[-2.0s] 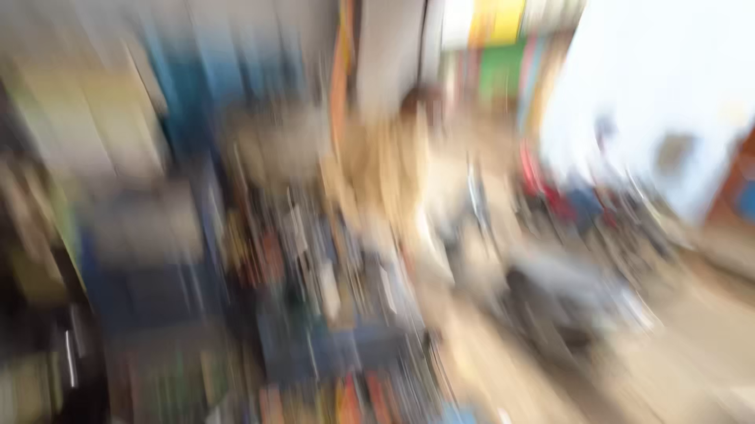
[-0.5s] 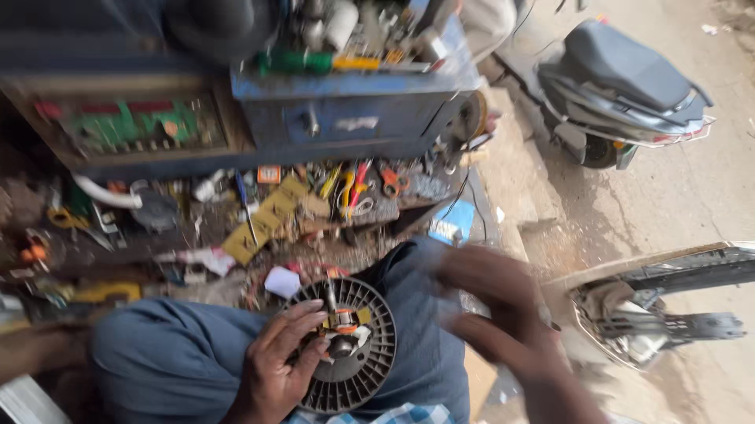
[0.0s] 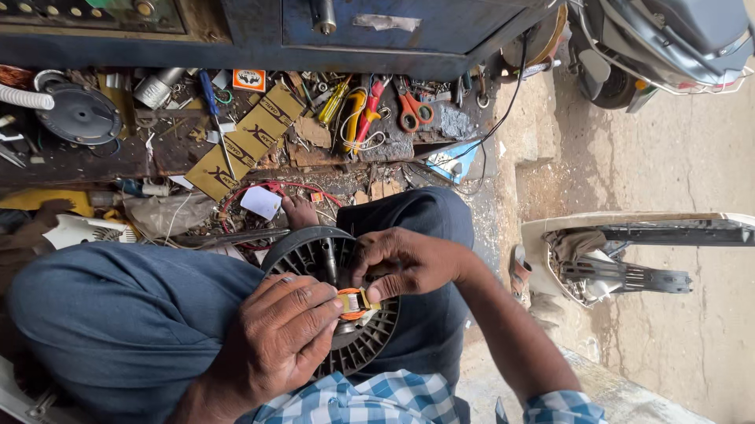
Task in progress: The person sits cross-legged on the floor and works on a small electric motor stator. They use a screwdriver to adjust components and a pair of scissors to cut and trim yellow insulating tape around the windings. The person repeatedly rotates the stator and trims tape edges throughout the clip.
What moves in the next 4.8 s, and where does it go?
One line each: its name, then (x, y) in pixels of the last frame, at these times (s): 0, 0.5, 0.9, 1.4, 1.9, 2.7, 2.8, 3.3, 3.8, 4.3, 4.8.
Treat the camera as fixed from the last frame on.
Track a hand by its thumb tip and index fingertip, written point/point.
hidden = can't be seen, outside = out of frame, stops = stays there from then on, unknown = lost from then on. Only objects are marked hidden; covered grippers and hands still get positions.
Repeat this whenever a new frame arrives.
left hand: (333, 323)/(332, 305) (333, 279)/(341, 269) (343, 300)/(343, 288) (336, 336)/(344, 323) (342, 308)/(350, 286) (342, 334)/(345, 323) (321, 299)/(328, 289) (343, 328)/(348, 314) (331, 258)/(337, 244) (366, 255)/(347, 235) (347, 337)/(347, 328)
right hand: (378, 300)/(364, 289) (381, 355)/(378, 340) (359, 238)/(362, 228) (383, 286)/(392, 280) (385, 334)/(386, 323) (380, 275)/(382, 266) (370, 246)/(373, 236) (396, 305)/(402, 296) (382, 363)/(384, 353) (370, 216)/(375, 209) (379, 255)/(383, 247)

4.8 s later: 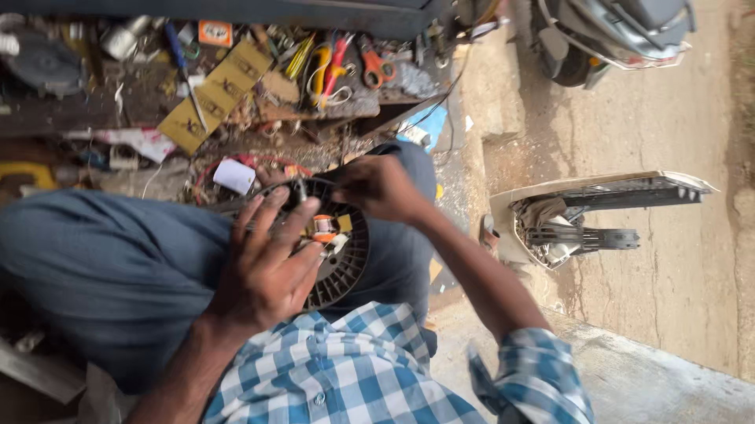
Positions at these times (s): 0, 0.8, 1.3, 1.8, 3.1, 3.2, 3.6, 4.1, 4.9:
left hand: (316, 261)/(314, 252) (45, 162)/(95, 126) (56, 166)/(79, 132) (59, 165)/(81, 137) (60, 151)/(82, 100) (62, 150)/(86, 104) (62, 156)/(82, 112) (62, 154)/(81, 116) (55, 153)/(75, 107)
right hand: (343, 199)/(346, 191) outside unknown

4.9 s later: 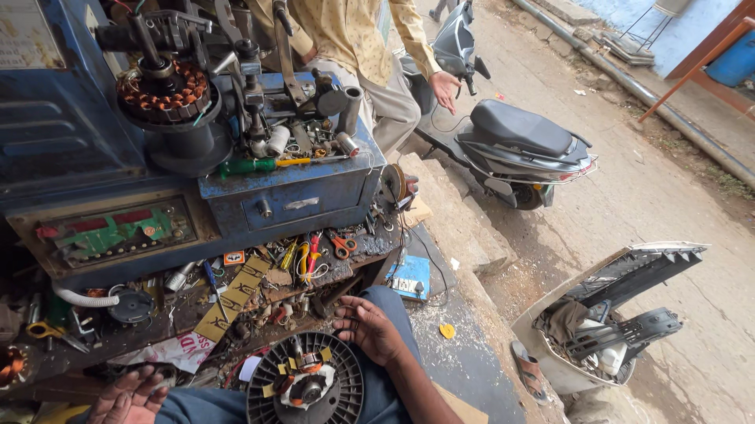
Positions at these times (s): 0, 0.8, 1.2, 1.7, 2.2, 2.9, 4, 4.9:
motor stator on round black ribbed base: (304, 384) (309, 393) (316, 393) (302, 390) (307, 399) (306, 401) (304, 388) (312, 400)
left hand: (129, 355)/(145, 322) (277, 394)/(274, 373) (303, 395)/(295, 387) (298, 359)/(304, 352) (312, 351)/(307, 347) (310, 342)/(300, 338) (310, 387)/(305, 366) (297, 363)/(295, 358)
right hand: (355, 302)/(336, 292) (327, 357)/(312, 347) (328, 370)/(321, 369) (339, 415)/(341, 409) (323, 331)/(322, 317) (325, 318)/(329, 308) (348, 376)/(349, 368) (325, 339)/(322, 328)

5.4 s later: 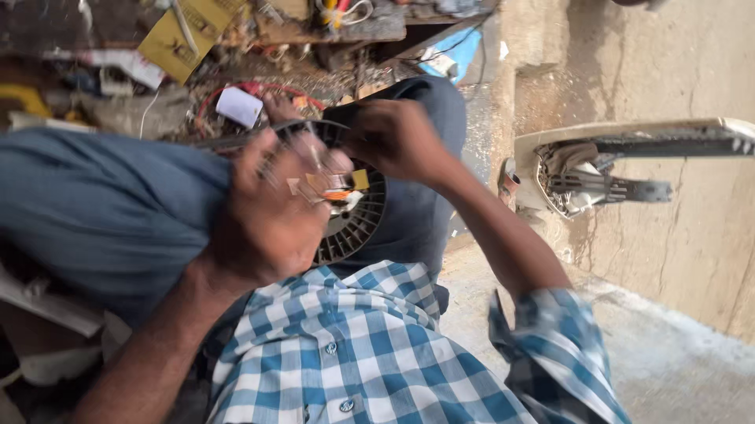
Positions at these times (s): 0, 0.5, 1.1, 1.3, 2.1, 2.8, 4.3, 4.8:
motor stator on round black ribbed base: (326, 190) (319, 190) (315, 194) (324, 189) (314, 196) stops
thin copper wire: hidden (359, 135) hidden hidden hidden hidden (407, 119) (362, 207)
left hand: (320, 207)/(320, 196) (330, 199)/(332, 173) (324, 179)/(335, 167) (324, 194)/(318, 177) (325, 149)/(325, 137) (326, 149)/(323, 138) (319, 199)/(316, 186) (330, 166)/(336, 147)
right hand: (356, 151)/(361, 144) (371, 206)/(370, 195) (363, 221)/(359, 216) (352, 145)/(353, 139) (340, 136)/(348, 121) (352, 165)/(351, 157) (357, 202)/(368, 190) (346, 241)/(349, 232)

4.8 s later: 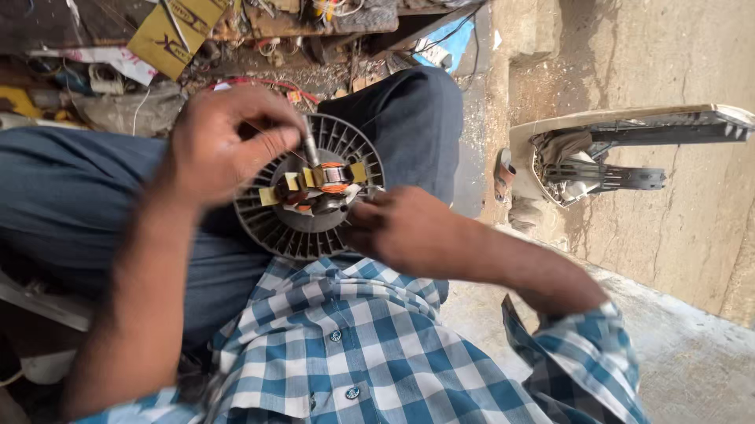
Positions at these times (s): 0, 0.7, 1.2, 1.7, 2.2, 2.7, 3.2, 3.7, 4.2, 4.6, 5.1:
motor stator on round black ribbed base: (315, 185) (313, 183) (324, 186) (336, 180) (316, 185) (318, 187) (331, 178) (321, 181) (313, 186) (322, 184) (328, 176)
thin copper wire: (363, 192) (359, 125) (355, 67) (356, 149) (357, 211) hidden hidden hidden hidden hidden hidden
left hand: (331, 150)/(337, 130) (294, 146)/(296, 135) (351, 139)/(349, 125) (338, 201)/(322, 176) (312, 162)/(318, 154) (334, 138)/(321, 127) (320, 195)/(314, 184) (326, 196)/(331, 178) (326, 157)/(332, 143) (317, 141)/(310, 130) (323, 197)/(316, 185)
right hand: (348, 227)/(351, 218) (371, 212)/(368, 201) (380, 49)/(379, 40) (349, 80)/(357, 78) (368, 253)/(361, 243) (342, 110)/(342, 94) (347, 130)/(351, 121) (369, 188)/(367, 177) (352, 217)/(355, 208) (341, 107)/(352, 90) (349, 131)/(356, 120)

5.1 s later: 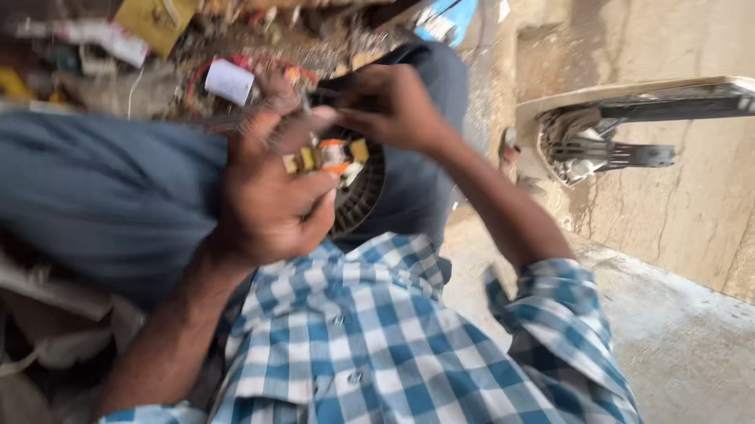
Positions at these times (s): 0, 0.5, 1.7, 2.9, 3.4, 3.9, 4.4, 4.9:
motor stator on round black ribbed base: (323, 159) (315, 164) (318, 162) (312, 172) (326, 162) (312, 166) (312, 172) (307, 176)
thin copper wire: hidden (380, 86) hidden hidden hidden (402, 72) (383, 81) (365, 89)
left hand: (319, 181)/(311, 169) (321, 181)/(319, 164) (338, 155)/(339, 143) (326, 152)/(329, 131) (314, 166)/(308, 166) (332, 177)/(330, 162) (307, 146)/(314, 136) (325, 128)/(327, 116)
right hand: (345, 111)/(351, 99) (365, 166)/(370, 158) (367, 181)/(360, 174) (356, 221)/(351, 214) (346, 96)/(353, 88) (373, 151)/(373, 144) (354, 206)/(361, 197) (338, 152)/(345, 138)

